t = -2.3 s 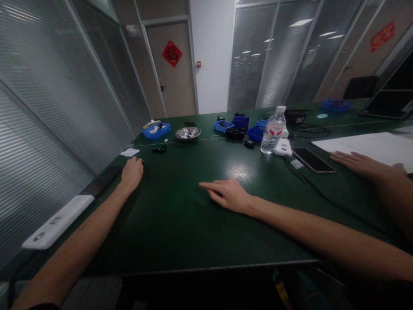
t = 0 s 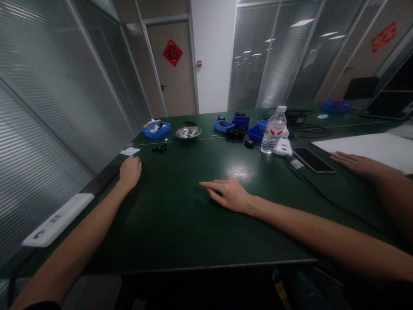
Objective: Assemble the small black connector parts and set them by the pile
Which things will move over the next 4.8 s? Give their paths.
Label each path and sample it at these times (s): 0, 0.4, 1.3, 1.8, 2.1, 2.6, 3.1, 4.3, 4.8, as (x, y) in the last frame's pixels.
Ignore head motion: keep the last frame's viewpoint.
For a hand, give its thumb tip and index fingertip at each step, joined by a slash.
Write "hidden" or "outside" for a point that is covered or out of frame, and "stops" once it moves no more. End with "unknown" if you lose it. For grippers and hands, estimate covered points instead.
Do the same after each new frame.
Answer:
small black connector part: hidden hidden hidden hidden hidden hidden hidden (189, 179) (196, 189)
left hand: (141, 163)/(141, 164) (141, 162)/(141, 165) (142, 163)/(141, 164) (141, 163)/(141, 165) (141, 163)/(141, 164) (142, 163)/(140, 164) (142, 162)/(140, 164) (186, 181)/(188, 180) (195, 194)/(198, 189)
right hand: (210, 192)/(201, 184) (210, 192)/(201, 184) (210, 192)/(201, 184) (210, 192)/(200, 184) (210, 192)/(200, 185) (210, 192)/(200, 185) (211, 193)/(201, 184) (210, 191)/(202, 184) (210, 193)/(207, 190)

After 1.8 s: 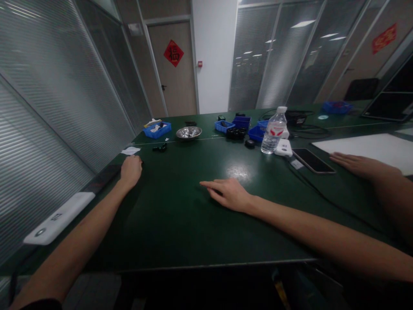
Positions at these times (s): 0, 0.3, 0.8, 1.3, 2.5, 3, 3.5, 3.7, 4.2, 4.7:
small black connector part: hidden hidden hidden hidden (189, 178) (196, 189) stops
left hand: (141, 163)/(141, 164) (142, 163)/(141, 164) (142, 163)/(141, 163) (143, 162)/(140, 163) (186, 180)/(188, 180) (195, 193)/(198, 189) (194, 195)/(199, 190) (194, 195)/(200, 190) (193, 195)/(200, 190) (192, 192)/(199, 188)
right hand: (210, 192)/(200, 184) (210, 191)/(200, 184) (210, 192)/(200, 184) (210, 192)/(201, 184) (210, 191)/(202, 184) (210, 192)/(207, 189) (209, 194)/(206, 192) stops

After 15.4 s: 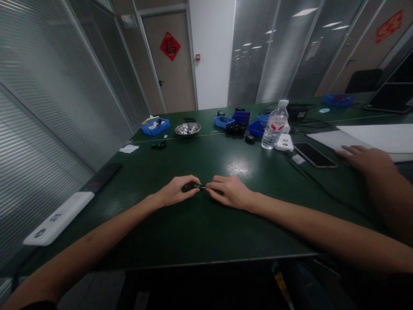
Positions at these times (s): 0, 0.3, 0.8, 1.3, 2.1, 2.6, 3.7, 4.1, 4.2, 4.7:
left hand: (198, 192)/(201, 186) (198, 192)/(203, 187) (199, 193)/(203, 188) (199, 193)/(204, 189) (200, 195)/(206, 190) (202, 192)/(206, 188) (194, 187)/(194, 189) (191, 183)/(190, 185) (192, 184)/(190, 186) (193, 185)/(197, 182)

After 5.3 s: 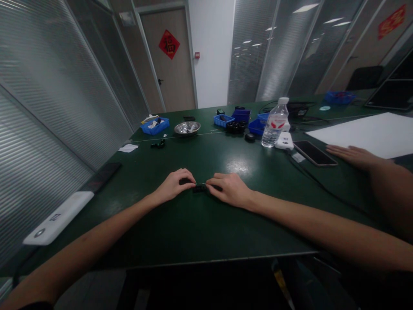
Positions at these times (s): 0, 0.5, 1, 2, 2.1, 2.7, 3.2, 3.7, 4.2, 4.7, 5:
small black connector part: (197, 185) (200, 183) (198, 183) (140, 159) (140, 159) hidden hidden hidden hidden hidden hidden
left hand: (195, 185)/(195, 185) (197, 187)/(199, 183) (195, 185)/(196, 182) (138, 160)/(136, 159) (138, 160)/(136, 160) (141, 161)/(139, 161) (147, 162)/(142, 162) (145, 161)/(141, 161) (143, 160)/(140, 160) (142, 160)/(140, 159) (141, 161)/(142, 162)

